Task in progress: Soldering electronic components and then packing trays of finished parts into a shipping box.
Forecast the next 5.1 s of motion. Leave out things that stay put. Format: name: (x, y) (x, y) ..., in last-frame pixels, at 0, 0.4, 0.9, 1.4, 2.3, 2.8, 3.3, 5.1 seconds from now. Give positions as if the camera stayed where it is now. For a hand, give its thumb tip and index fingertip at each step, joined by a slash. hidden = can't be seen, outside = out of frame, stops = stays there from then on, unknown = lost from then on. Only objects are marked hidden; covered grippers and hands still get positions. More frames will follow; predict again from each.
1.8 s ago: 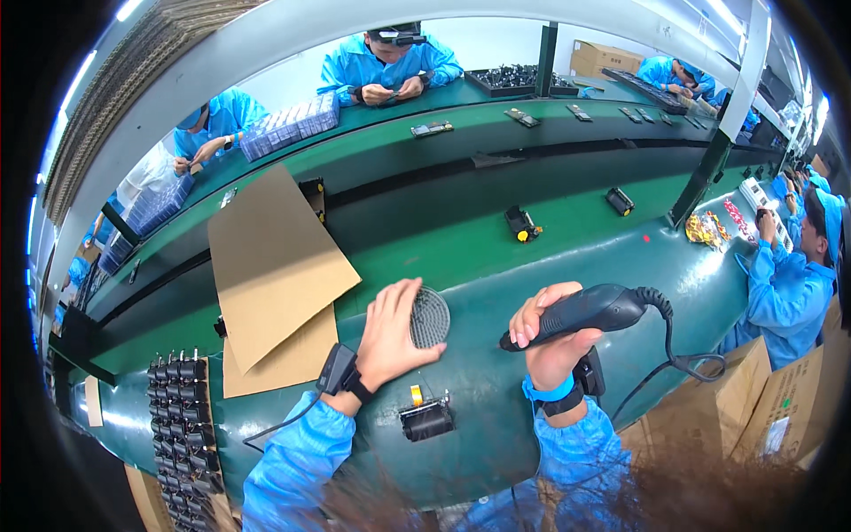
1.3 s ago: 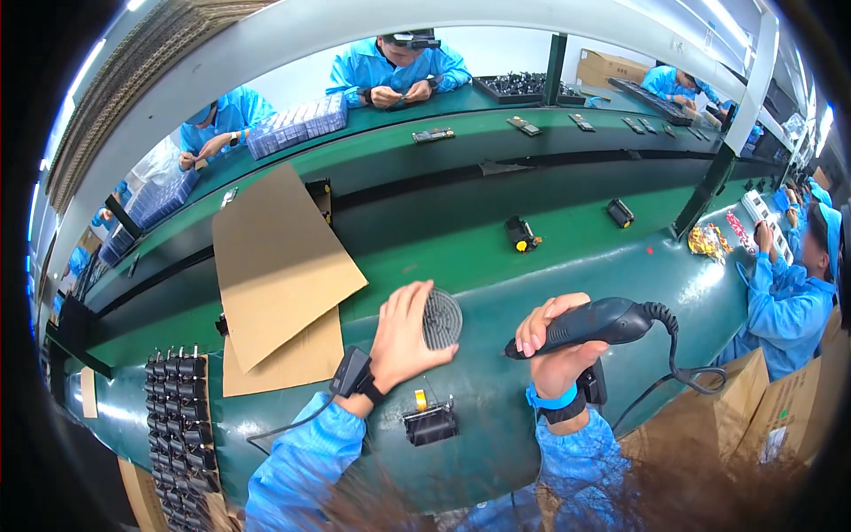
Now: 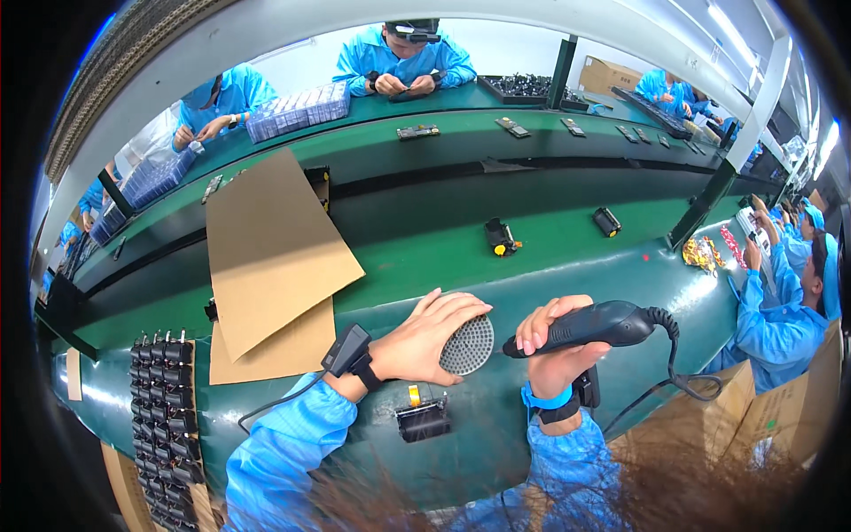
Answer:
black electric screwdriver: (588, 327) (597, 328) (589, 329) (546, 344) (580, 332) (602, 336) (596, 326) (535, 333)
black printer module: (423, 420) (423, 420) (423, 420) (427, 421) (213, 280) (227, 353) stops
black printer module: (500, 237) (500, 237) (500, 237) (500, 237) (500, 237) (500, 237) (461, 247) (431, 415)
left hand: (459, 379)/(487, 306) (459, 381)/(480, 302) (449, 385)/(475, 312) (423, 452)/(421, 412) (219, 296)/(202, 277) (216, 360)/(197, 333) (429, 255)/(469, 235) (427, 450)/(430, 405)
right hand: (614, 352)/(554, 309) (630, 352)/(568, 307) (625, 355)/(561, 310) (577, 375)/(508, 337) (623, 353)/(554, 321) (648, 356)/(577, 323) (628, 351)/(561, 317) (565, 361)/(503, 327)

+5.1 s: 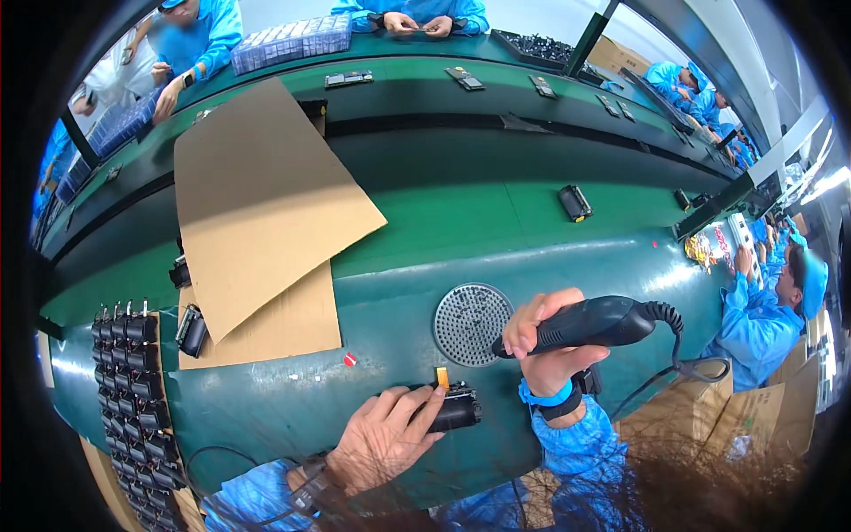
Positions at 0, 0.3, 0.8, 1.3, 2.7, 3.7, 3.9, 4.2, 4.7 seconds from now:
black electric screwdriver: (582, 325) (575, 335) (583, 402) (558, 403) (585, 326) (540, 410) (535, 413) (520, 416) (622, 365)
black printer module: (451, 408) (452, 411) (444, 407) (449, 407) (451, 407) (441, 411) (441, 411) (435, 413) (420, 434)
left hand: (434, 439)/(441, 392) (438, 439)/(440, 392) (442, 438)/(443, 393) (444, 438)/(446, 392) (444, 439)/(443, 393) (444, 435)/(439, 383) (444, 435)/(441, 383) (442, 434)/(437, 381) (425, 456)/(418, 408)
right hand: (617, 360)/(541, 313) (601, 372)/(529, 319) (636, 448)/(545, 393) (600, 452)/(514, 390) (620, 357)/(551, 313) (581, 456)/(491, 395) (571, 461)/(481, 398) (557, 466)/(469, 404) (686, 393)/(621, 354)

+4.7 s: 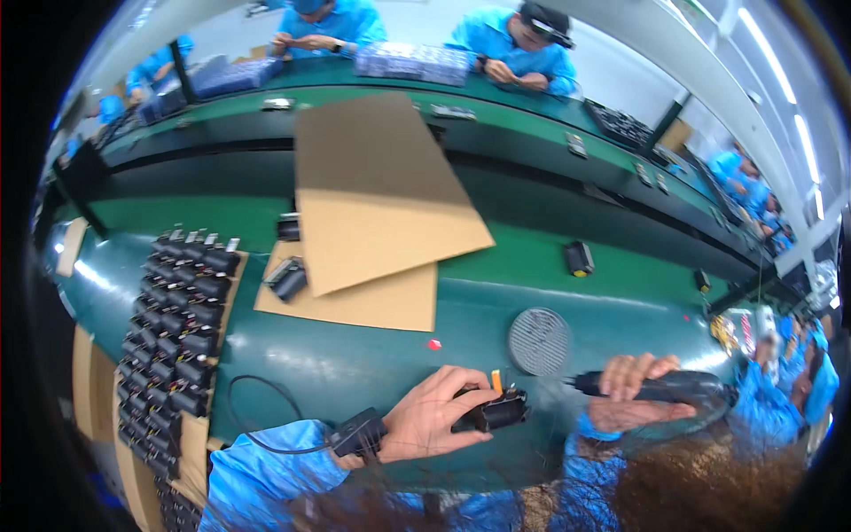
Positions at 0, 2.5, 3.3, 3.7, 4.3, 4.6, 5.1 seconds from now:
black electric screwdriver: (654, 387) hidden hidden (649, 380) (653, 384) (647, 376) (651, 366)
black printer module: (577, 258) (577, 258) (577, 258) (577, 258) (543, 252) (560, 368) (525, 397)
brown cardboard sheet: (379, 197) (381, 185) (100, 300) (114, 286) stops
left hand: (480, 438)/(492, 393) (302, 266)/(304, 268) (109, 328)/(112, 328) (212, 262)/(217, 248) (494, 255)/(518, 235) (484, 405)/(509, 351) (484, 436)/(504, 398)
right hand: (696, 418)/(655, 377) (682, 394)/(648, 368) (674, 384)/(636, 356) (681, 398)/(639, 370) (673, 406)/(629, 370) (668, 397)/(622, 363) (673, 392)/(627, 348)

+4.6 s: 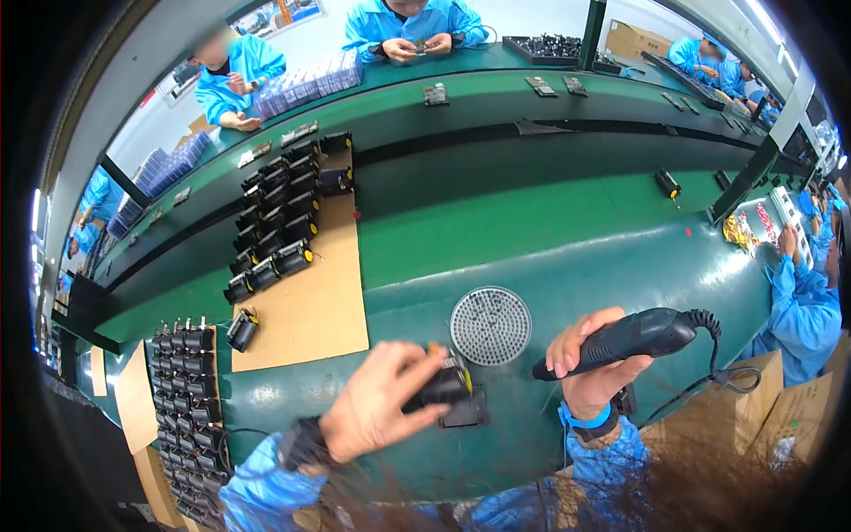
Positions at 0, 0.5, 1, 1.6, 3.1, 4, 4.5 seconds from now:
black electric screwdriver: (622, 340) (614, 333) (575, 317) (570, 319) (574, 403) (581, 402) (549, 415)
black printer module: (440, 383) (463, 410) (468, 411) (473, 407) (470, 406) (466, 404) (477, 403)
left hand: (439, 412)/(443, 351) (459, 440)/(468, 397) (455, 441)/(465, 395) (465, 438)/(465, 394) (470, 436)/(465, 386) (467, 438)/(467, 408) (469, 434)/(468, 388)
right hand: (657, 364)/(587, 329) (652, 367)/(579, 313) (607, 350)/(538, 301) (610, 353)/(541, 303) (615, 448)/(530, 386) (649, 436)/(547, 399) (580, 472)/(506, 401)

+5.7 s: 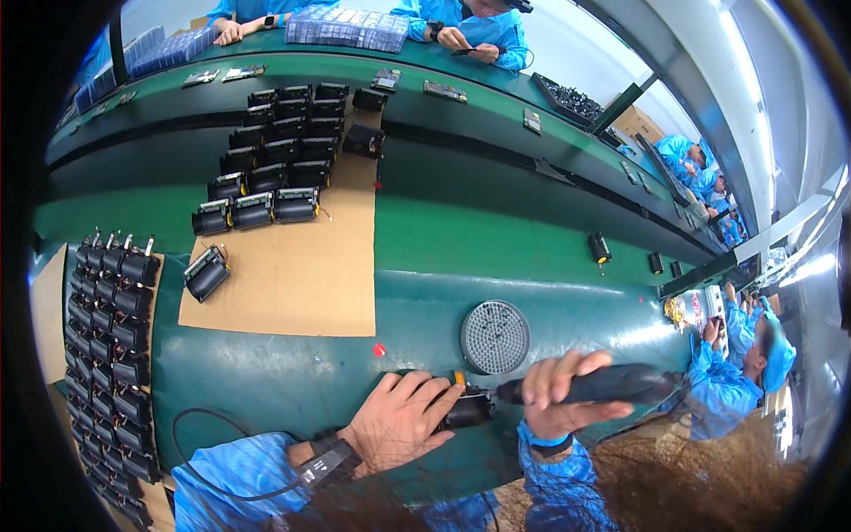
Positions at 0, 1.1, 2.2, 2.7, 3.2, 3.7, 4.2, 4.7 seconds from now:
black electric screwdriver: (596, 386) (594, 341) (582, 405) (567, 408) (559, 404) (632, 366) hidden hidden
black printer module: (463, 407) (464, 407) (463, 407) (460, 407) (456, 407) (420, 414) (298, 458) (157, 504)
right hand: (634, 419)/(578, 373) (626, 364)/(576, 324) (621, 440)/(552, 394) (605, 447)/(537, 394) (580, 446)/(513, 391) (659, 384)/(622, 353) (650, 372)/(614, 349) (648, 372)/(616, 354)

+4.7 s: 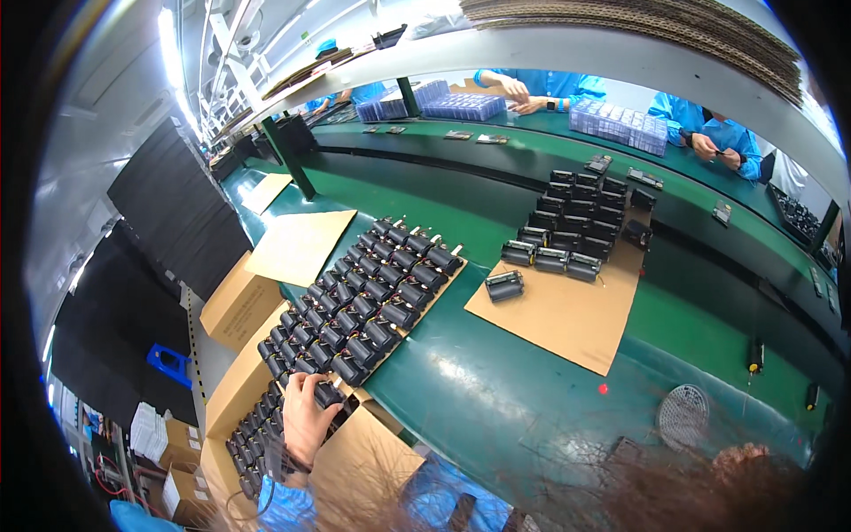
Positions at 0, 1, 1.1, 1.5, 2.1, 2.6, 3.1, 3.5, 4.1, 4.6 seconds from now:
black electric screwdriver: hidden (734, 444) (734, 444) (741, 447) (744, 456) (757, 434) (741, 442) (738, 442) (723, 476) (710, 471)
black printer module: (755, 355) (745, 350) (743, 350) (703, 369) (634, 460) (636, 455) stops
left hand: (338, 410)/(321, 381) (720, 342)/(749, 345) (721, 344)/(748, 348) (677, 395)/(702, 353) (601, 481)/(637, 453) (602, 481)/(636, 450) (598, 479)/(633, 446) (599, 480)/(635, 445) (604, 477)/(633, 445) (605, 477)/(634, 447)
right hand: (764, 485)/(751, 459) (723, 452)/(715, 435) (724, 451)/(715, 435) (741, 451)/(724, 435) (741, 467)/(727, 440) (762, 452)/(740, 421) (746, 469)/(724, 426) (741, 469)/(722, 424) (730, 519)/(715, 457) (711, 515)/(697, 453)

